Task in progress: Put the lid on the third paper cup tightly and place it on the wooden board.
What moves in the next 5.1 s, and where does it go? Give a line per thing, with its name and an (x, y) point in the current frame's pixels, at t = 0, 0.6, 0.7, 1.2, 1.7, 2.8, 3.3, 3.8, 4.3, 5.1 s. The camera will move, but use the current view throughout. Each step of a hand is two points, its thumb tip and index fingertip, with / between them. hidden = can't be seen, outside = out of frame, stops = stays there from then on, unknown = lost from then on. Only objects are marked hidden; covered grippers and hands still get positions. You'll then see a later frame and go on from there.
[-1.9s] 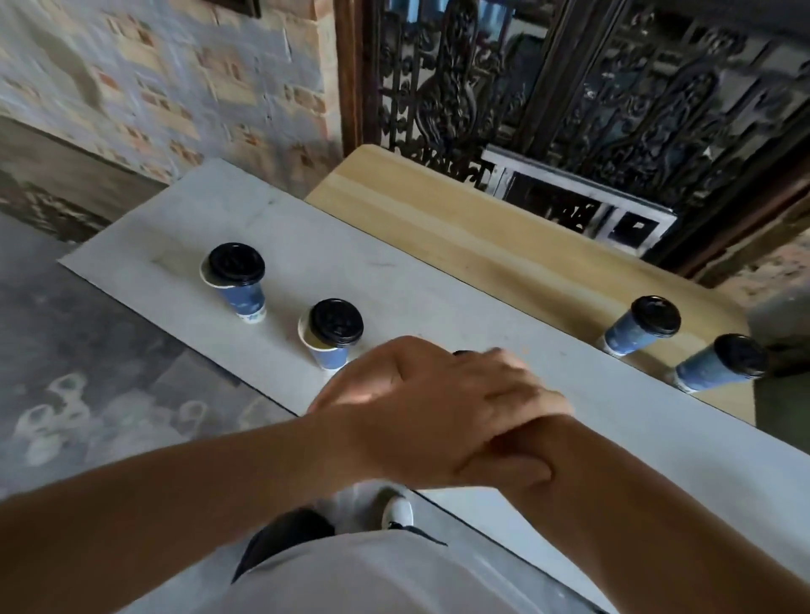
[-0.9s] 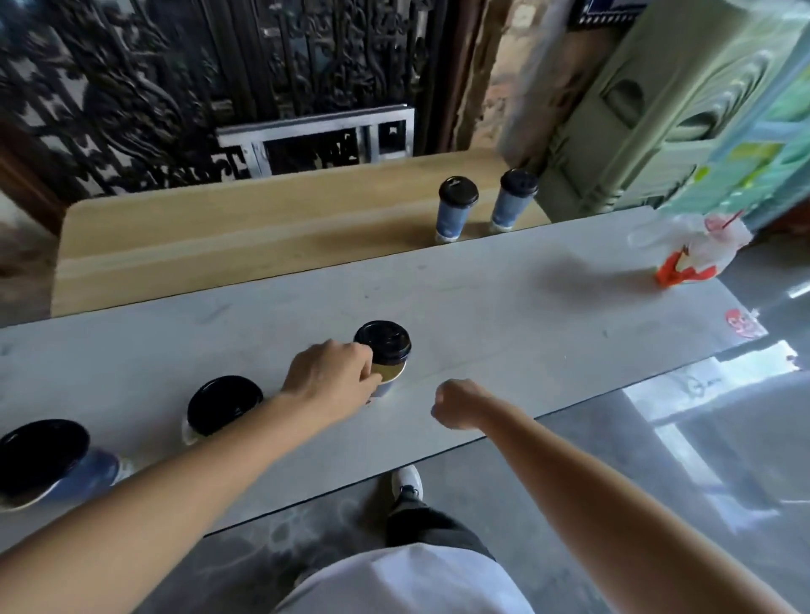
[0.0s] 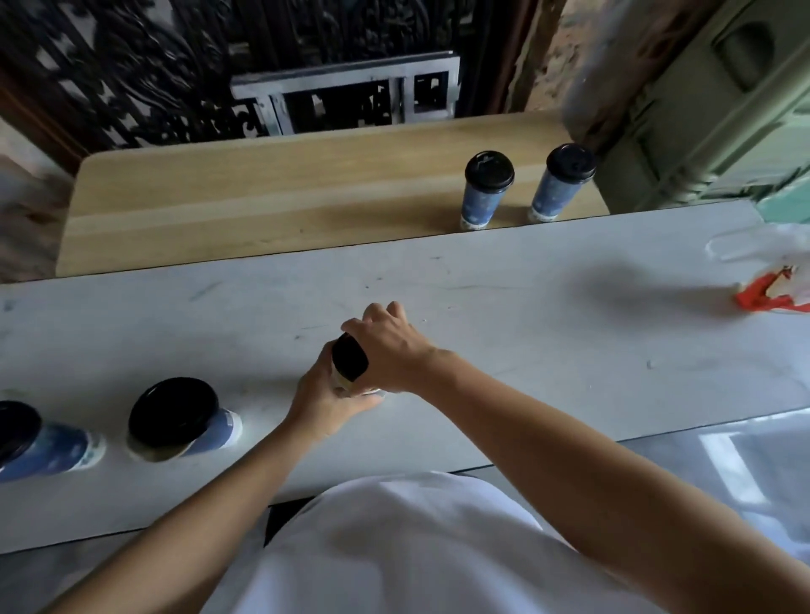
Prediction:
blue paper cup: (349, 385) (374, 363) (369, 371) (365, 390) (358, 385) (366, 384) (378, 377) (373, 380) (373, 381) (374, 394)
black plastic cup lid: (352, 356) (344, 303) (348, 321) (359, 358) (368, 358) (375, 353) (383, 347) (380, 350) (380, 349) (386, 357)
left hand: (384, 399)/(357, 355) (399, 380)/(370, 335) (402, 383)/(369, 335) (385, 387)/(365, 346) (378, 392)/(364, 348) (343, 339)/(353, 349) (343, 347)/(354, 351) (340, 338)/(355, 334) (339, 342)/(361, 336) (343, 348)/(362, 357)
right hand: (346, 388)/(351, 335) (363, 342)/(336, 271) (364, 357)/(336, 290) (364, 394)/(346, 336) (359, 401)/(368, 310) (399, 333)/(385, 339) (409, 332)/(392, 333) (406, 329)/(389, 335) (403, 328)/(386, 336) (413, 336)/(389, 342)

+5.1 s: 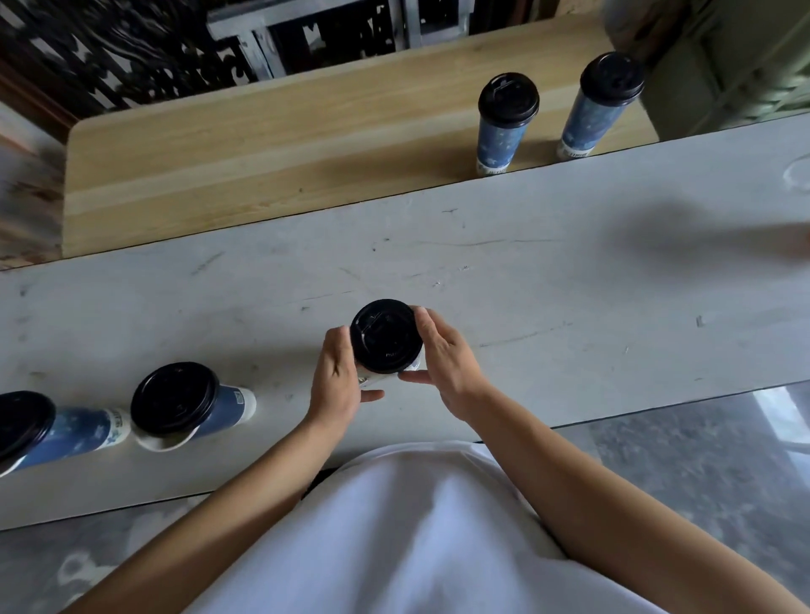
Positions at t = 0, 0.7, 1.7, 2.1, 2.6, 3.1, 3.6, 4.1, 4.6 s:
blue paper cup: (378, 373) (381, 375) (393, 382) (389, 375) (373, 367) (379, 274) (337, 189) (336, 82) (350, 107)
black plastic cup lid: (386, 335) (392, 343) (397, 355) (389, 349) (369, 340) (328, 235) (281, 205) (313, 136) (333, 160)
left hand: (343, 325)/(365, 333) (354, 342)/(369, 324) (364, 316)/(394, 343) (351, 315)/(385, 339) (332, 312)/(363, 335) (285, 262)/(335, 284) (345, 307)/(313, 296) (338, 301)/(308, 292) (338, 303)/(308, 294)
right hand: (419, 307)/(394, 315) (422, 307)/(408, 322) (428, 320)/(398, 332) (416, 312)/(390, 329) (403, 304)/(373, 323) (372, 302)/(380, 252) (357, 194)/(332, 162) (344, 95)/(320, 80) (358, 111)/(334, 99)

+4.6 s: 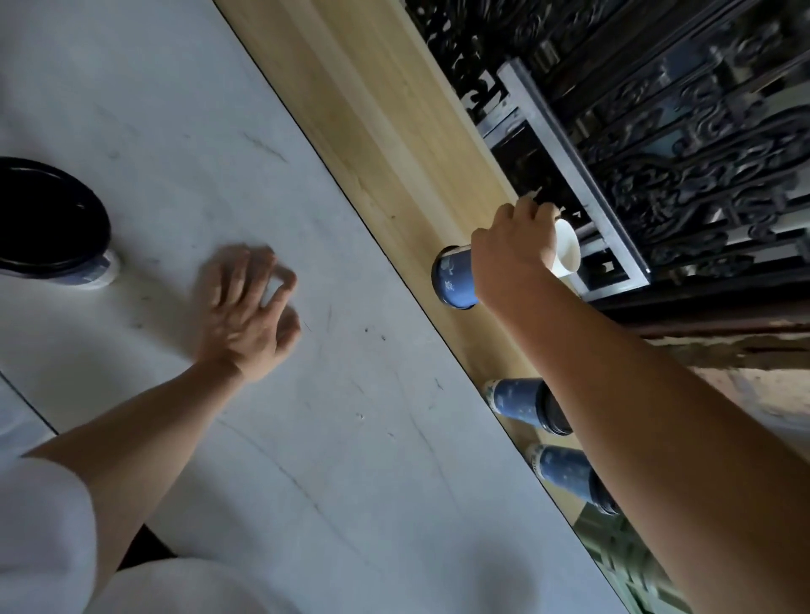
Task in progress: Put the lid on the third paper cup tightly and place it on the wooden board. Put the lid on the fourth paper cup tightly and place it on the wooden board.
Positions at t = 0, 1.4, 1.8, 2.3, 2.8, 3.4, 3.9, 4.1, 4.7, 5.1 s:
blue paper cup: (500, 265) (461, 254) (449, 273) (446, 286) stops
black plastic cup lid: (443, 276) (474, 210) (485, 254) (476, 271) stops
blue paper cup: (91, 271) (91, 271) (91, 271) (91, 271) (91, 271) (91, 271) (91, 271) (91, 271) (65, 250) (58, 245)
black plastic cup lid: (48, 216) (48, 216) (48, 216) (48, 216) (48, 216) (48, 216) (48, 216) (48, 216) outside (6, 218)
left hand: (290, 321)/(285, 281) (288, 316)/(284, 274) (287, 316)/(283, 275) (288, 319)/(285, 277) (282, 320)/(282, 287) (103, 521)/(88, 535) outside outside/(8, 153) outside/(23, 183) outside
right hand: (500, 276)/(500, 243) (428, 267)/(469, 245) (423, 287)/(450, 276) (418, 322)/(462, 304) (395, 438)/(403, 417) (248, 523)/(248, 497) (163, 256)/(167, 269) outside/(122, 183) outside/(33, 139) outside/(12, 161)

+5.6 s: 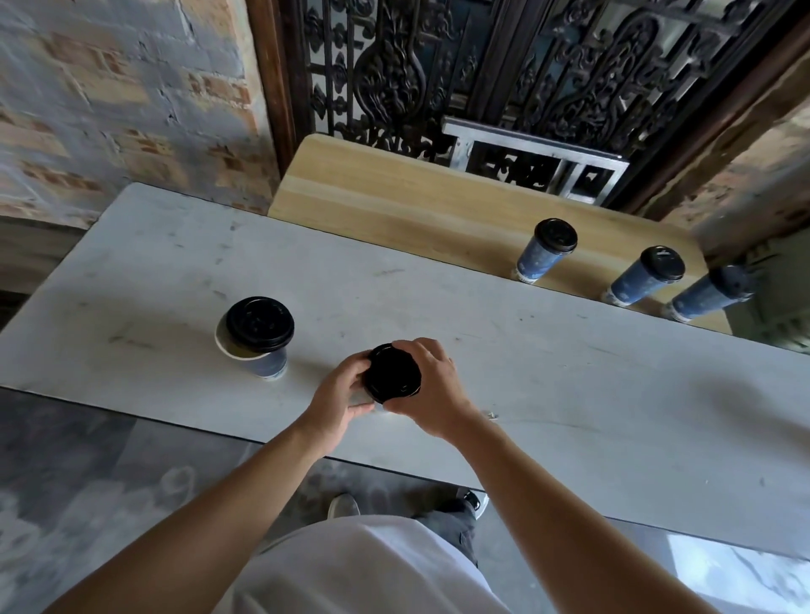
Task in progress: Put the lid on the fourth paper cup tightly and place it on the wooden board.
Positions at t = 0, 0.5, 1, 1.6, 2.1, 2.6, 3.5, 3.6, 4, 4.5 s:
blue paper cup: (368, 396) (376, 410) (388, 414) (385, 413) (389, 419) (390, 422) (392, 418) (393, 419) (396, 417) (380, 399)
black plastic cup lid: (391, 373) (390, 387) (394, 386) (392, 386) (401, 396) (401, 395) (406, 392) (407, 392) (407, 391) (416, 390)
left hand: (373, 360)/(386, 354) (361, 360)/(376, 364) (362, 362)/(382, 374) (359, 374)/(376, 373) (374, 367)/(378, 383) (374, 372)/(389, 369) (381, 364)/(393, 366) (380, 364)/(398, 363) (383, 365)/(413, 354) (415, 424)/(420, 356)
right hand: (383, 403)/(392, 344) (419, 366)/(403, 373) (419, 374)/(415, 379) (433, 372)/(410, 378) (431, 376)/(414, 385) (428, 378)/(412, 378) (440, 376)/(420, 375) (440, 375)/(421, 374) (441, 374)/(420, 370) (415, 432)/(426, 367)

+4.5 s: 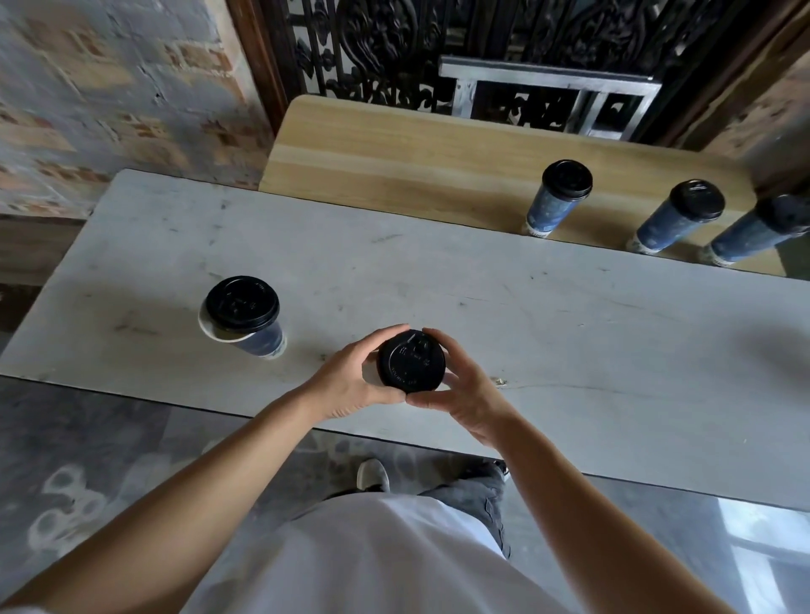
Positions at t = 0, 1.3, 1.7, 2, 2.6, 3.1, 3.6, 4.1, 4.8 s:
blue paper cup: (378, 372) (472, 340) (498, 251) (499, 206) (476, 195) (457, 208) (480, 209) (487, 206) (457, 224)
black plastic cup lid: (411, 362) (443, 335) (451, 286) (465, 257) (449, 247) (438, 261) (456, 261) (465, 256) (424, 227)
left hand: (406, 398)/(410, 327) (404, 360)/(370, 339) (412, 358)/(370, 342) stops
right hand: (408, 406)/(418, 338) (477, 364)/(462, 305) (494, 277)/(455, 253) (495, 231)/(467, 213) (477, 214)/(448, 204) (464, 229)/(433, 220) (487, 231)/(456, 222) (495, 226)/(464, 215) (458, 246)/(442, 203)

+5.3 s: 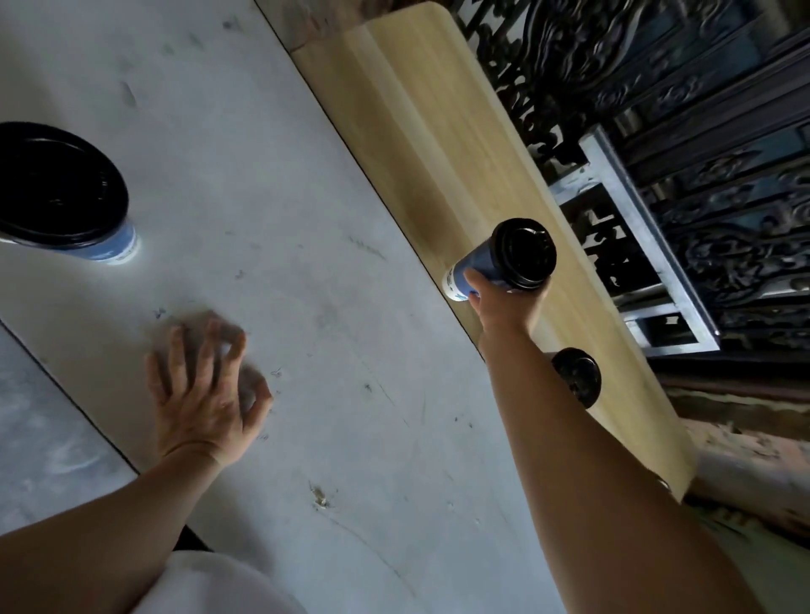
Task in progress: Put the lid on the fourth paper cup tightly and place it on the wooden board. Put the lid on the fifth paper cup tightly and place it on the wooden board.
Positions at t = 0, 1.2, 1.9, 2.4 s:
black plastic cup lid: (523, 253) (507, 266) stops
left hand: (263, 392)/(236, 339) (263, 395)/(238, 341) (41, 438)/(54, 427) (14, 275)/(44, 130)
right hand: (466, 269)/(515, 258) (377, 414)/(401, 387) (219, 503)/(228, 473) outside/(86, 130)

